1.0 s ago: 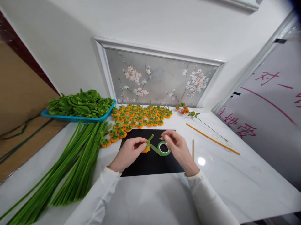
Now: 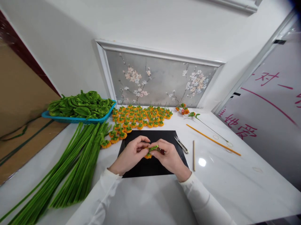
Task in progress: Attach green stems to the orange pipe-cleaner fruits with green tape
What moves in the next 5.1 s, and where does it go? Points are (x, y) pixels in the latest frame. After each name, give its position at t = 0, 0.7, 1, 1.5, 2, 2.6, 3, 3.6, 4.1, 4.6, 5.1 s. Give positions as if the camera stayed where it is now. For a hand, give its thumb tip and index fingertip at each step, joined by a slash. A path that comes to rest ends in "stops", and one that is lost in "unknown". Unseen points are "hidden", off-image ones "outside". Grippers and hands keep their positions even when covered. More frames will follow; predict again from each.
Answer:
orange pipe-cleaner fruit with green stem: (149, 154) (150, 149) (150, 146) (152, 150) (150, 148) (150, 150) (152, 154) (152, 147) (151, 156) (150, 155) (150, 153)
left hand: (150, 149)/(151, 143) (152, 151)/(153, 144) (153, 150)/(152, 142) (152, 148)/(153, 144) (151, 151)/(154, 149) (149, 151)/(154, 152) (150, 151)/(153, 154) (154, 152)/(155, 147) (149, 151)/(153, 153) (152, 147)/(152, 153) (150, 144)/(153, 145)
right hand: (152, 151)/(148, 149) (154, 149)/(152, 151) (154, 147)/(153, 149) (156, 148)/(154, 151) (156, 149)/(154, 150) (158, 149)/(152, 150) (155, 152)/(152, 153) (157, 147)/(158, 152) (156, 151)/(153, 155) stops

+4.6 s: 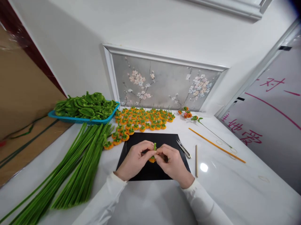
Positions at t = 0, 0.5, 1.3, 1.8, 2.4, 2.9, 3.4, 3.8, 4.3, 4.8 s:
orange pipe-cleaner fruit with green stem: (152, 158) (153, 156) (154, 153) (154, 155) (154, 157) (149, 163) (155, 156) (155, 152) (155, 151) (153, 152)
roll of green tape: hidden hidden hidden hidden hidden (159, 152) (160, 159) stops
left hand: (155, 150)/(155, 156) (154, 147)/(156, 147) (155, 146)/(157, 146) (155, 149)/(159, 152) (155, 149)/(154, 156) (150, 141)/(152, 162) (157, 151)/(156, 149) (156, 151)/(156, 149) (161, 160)/(158, 146) (156, 151)/(154, 145)
right hand: (157, 155)/(155, 157) (157, 153)/(156, 157) (159, 152)/(158, 156) (160, 152)/(158, 155) (157, 153)/(159, 157) (153, 161)/(151, 162) (159, 152)/(157, 154) (162, 150)/(159, 153) (161, 151)/(160, 155) (161, 150)/(157, 153)

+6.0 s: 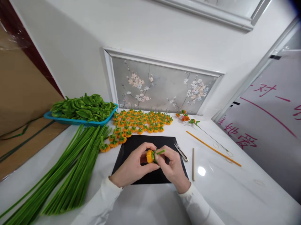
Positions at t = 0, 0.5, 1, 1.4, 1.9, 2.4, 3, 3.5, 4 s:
orange pipe-cleaner fruit with green stem: (151, 156) (149, 158) (147, 158) (146, 163) (150, 156) (151, 162) (153, 157) (151, 156) (148, 161)
roll of green tape: hidden hidden hidden (157, 155) hidden hidden (159, 161) (158, 161) (156, 161)
left hand: (158, 163)/(156, 152) (153, 156)/(153, 158) (152, 161)/(153, 161) (150, 166)/(153, 167) (156, 161)/(155, 154) (153, 154)/(155, 155) (156, 153)/(157, 151) (158, 160)/(156, 153) (154, 159)/(154, 160)
right hand: (157, 155)/(155, 159) (155, 156)/(154, 160) (155, 157)/(155, 162) (154, 159)/(149, 163) (157, 154)/(156, 159) (158, 156)/(156, 160) (159, 153)/(159, 158) (157, 154)/(160, 162) (156, 155)/(156, 160)

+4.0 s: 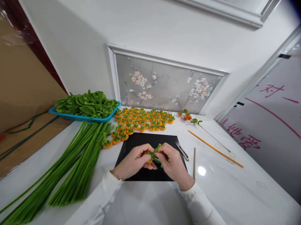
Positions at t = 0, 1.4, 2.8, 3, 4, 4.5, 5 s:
orange pipe-cleaner fruit with green stem: (150, 158) (151, 166) (153, 162) (151, 160) (148, 161) (147, 157) (149, 156)
left hand: (155, 156)/(156, 157) (158, 160)/(154, 165) (158, 158)/(155, 161) (156, 156)/(153, 161) (158, 164)/(158, 158) (157, 160)/(154, 162) (158, 163)/(158, 153)

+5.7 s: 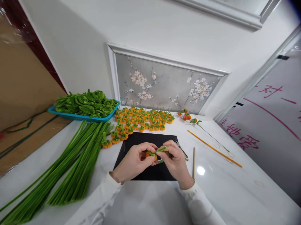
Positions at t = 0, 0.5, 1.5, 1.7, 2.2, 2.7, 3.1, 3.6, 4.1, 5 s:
orange pipe-cleaner fruit with green stem: (151, 156) (153, 160) (150, 163) (149, 166) (148, 166) (148, 168) (148, 167) (149, 165) (151, 167) (148, 167)
left hand: (157, 157)/(158, 158) (158, 157)/(159, 158) (154, 160)/(154, 166) (154, 162)/(153, 167) (157, 162)/(157, 154) (155, 162)/(156, 153) (155, 159)/(156, 156) (156, 157)/(157, 141) (157, 158)/(159, 142) (159, 159)/(162, 159)
right hand: (159, 152)/(158, 154) (158, 154)/(158, 158) (158, 155)/(154, 159) (156, 158)/(152, 160) (157, 157)/(152, 161) (156, 157)/(154, 153) (157, 156)/(154, 153) (157, 156)/(155, 148) (156, 155)/(154, 158) (156, 158)/(155, 154)

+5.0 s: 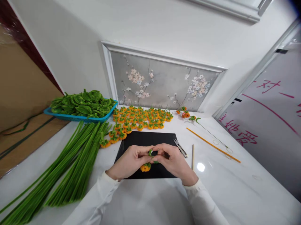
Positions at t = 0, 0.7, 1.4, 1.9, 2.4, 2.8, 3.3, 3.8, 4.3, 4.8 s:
left hand: (157, 157)/(160, 158) (154, 155)/(155, 137) (154, 155)/(151, 158) (154, 155)/(152, 161) (155, 155)/(154, 163) (157, 158)/(157, 158) (158, 157)/(152, 162) (156, 154)/(154, 163) (157, 158)/(157, 154) (156, 157)/(154, 146)

